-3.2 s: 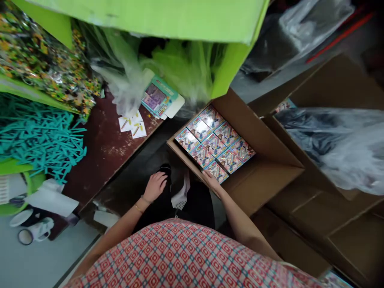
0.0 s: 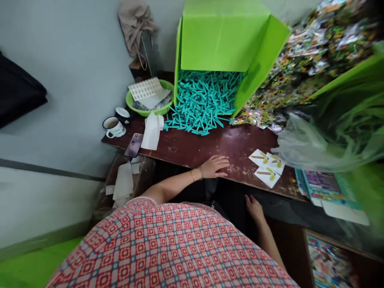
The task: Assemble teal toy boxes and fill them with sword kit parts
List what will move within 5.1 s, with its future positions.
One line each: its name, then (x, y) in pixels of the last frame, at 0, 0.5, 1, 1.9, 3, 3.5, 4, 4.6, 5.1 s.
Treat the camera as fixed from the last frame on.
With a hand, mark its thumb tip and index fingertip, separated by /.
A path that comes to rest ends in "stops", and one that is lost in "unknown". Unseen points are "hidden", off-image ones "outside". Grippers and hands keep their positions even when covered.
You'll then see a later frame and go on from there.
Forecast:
white sticker sheet: (151, 132) (153, 129) (205, 156) (222, 162) (159, 91) stops
teal toy box: (331, 190) (331, 190) (331, 190) (331, 190) (323, 181) (325, 180) (328, 179) (336, 175) outside
left hand: (224, 176)/(228, 166) (151, 136)/(151, 135) (194, 148)/(196, 148) (210, 148)/(209, 150) (177, 111)/(171, 103) (250, 178)/(251, 176) (244, 180)/(241, 177) (248, 183)/(243, 178) (255, 185)/(251, 181)
right hand: (246, 196)/(245, 196) (239, 195)/(237, 190) (234, 148)/(231, 145) (253, 158)/(251, 163) (301, 181)/(334, 181) unknown

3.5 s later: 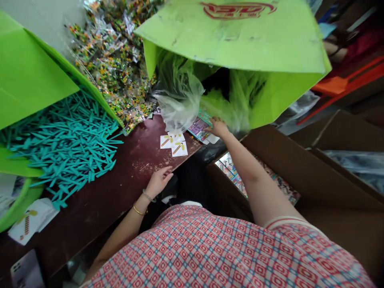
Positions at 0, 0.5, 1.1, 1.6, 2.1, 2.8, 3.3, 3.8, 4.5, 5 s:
teal toy box: (203, 125) (203, 124) (203, 119) (214, 109) (165, 154) (145, 205) (145, 211) (146, 209) (145, 210) (140, 205)
left hand: (171, 173)/(172, 167) (171, 176)/(170, 171) (174, 176)/(172, 171) (177, 175)/(176, 170) (160, 160)/(159, 154) (119, 194)/(129, 190) (120, 202)/(123, 190) (113, 205)/(125, 201) (107, 212)/(122, 205) (105, 209)/(116, 202)

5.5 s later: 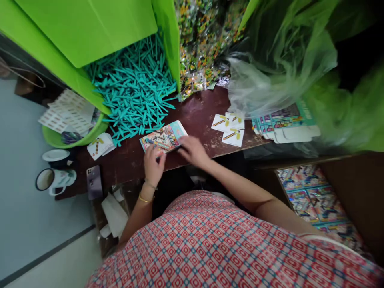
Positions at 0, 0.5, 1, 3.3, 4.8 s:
teal toy box: (164, 138) (162, 143) (159, 155) (162, 150) (162, 150)
white sword picture card: (220, 122) (199, 151) (155, 165) hidden hidden
handful of small pastel packets: hidden hidden hidden (74, 127) (181, 115)
left hand: (164, 153)/(161, 146) (183, 146)/(180, 136) (143, 161)/(151, 157) (72, 124)/(70, 117) (76, 108)/(73, 106)
right hand: (181, 148)/(178, 139) (202, 161)/(196, 158) (163, 165)/(158, 164) (185, 132)/(184, 132) unknown

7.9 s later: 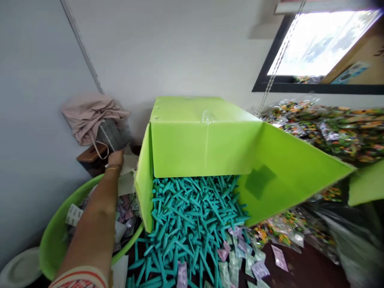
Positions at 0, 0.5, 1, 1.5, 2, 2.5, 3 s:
white sticker sheet: hidden (212, 98) (205, 117) stops
white label sheet: (75, 215) (75, 215) (75, 215) (75, 215) (80, 226) (103, 179) (118, 193)
handful of small purple packets: hidden hidden (114, 248) (114, 248) (114, 248) (114, 248) (93, 263)

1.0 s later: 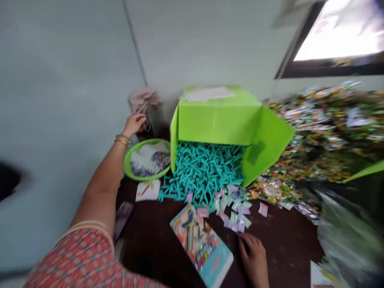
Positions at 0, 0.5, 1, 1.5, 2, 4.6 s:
white label sheet: (144, 163) (144, 163) (141, 160) (150, 141) (158, 151) (158, 169)
handful of small purple packets: (161, 159) (161, 159) (161, 159) (161, 159) (152, 165) (238, 207)
left hand: (145, 118)/(147, 116) (161, 239)/(166, 234) (156, 163)/(157, 162) (150, 144)/(147, 140) (156, 158)/(157, 152) (219, 194)/(215, 182)

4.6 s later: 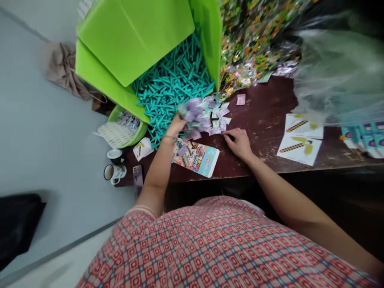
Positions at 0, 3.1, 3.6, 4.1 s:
handful of small pastel packets: (218, 118) (244, 111) (255, 103) (247, 105)
handful of small purple packets: (196, 114) (228, 111) (215, 114) (210, 118)
left hand: (193, 116)/(187, 109) (204, 106)/(193, 98) (175, 157)/(178, 152) (143, 148)/(142, 147)
right hand: (225, 136)/(221, 135) (235, 133)/(233, 125) (223, 114)/(235, 97) (230, 115)/(231, 110)

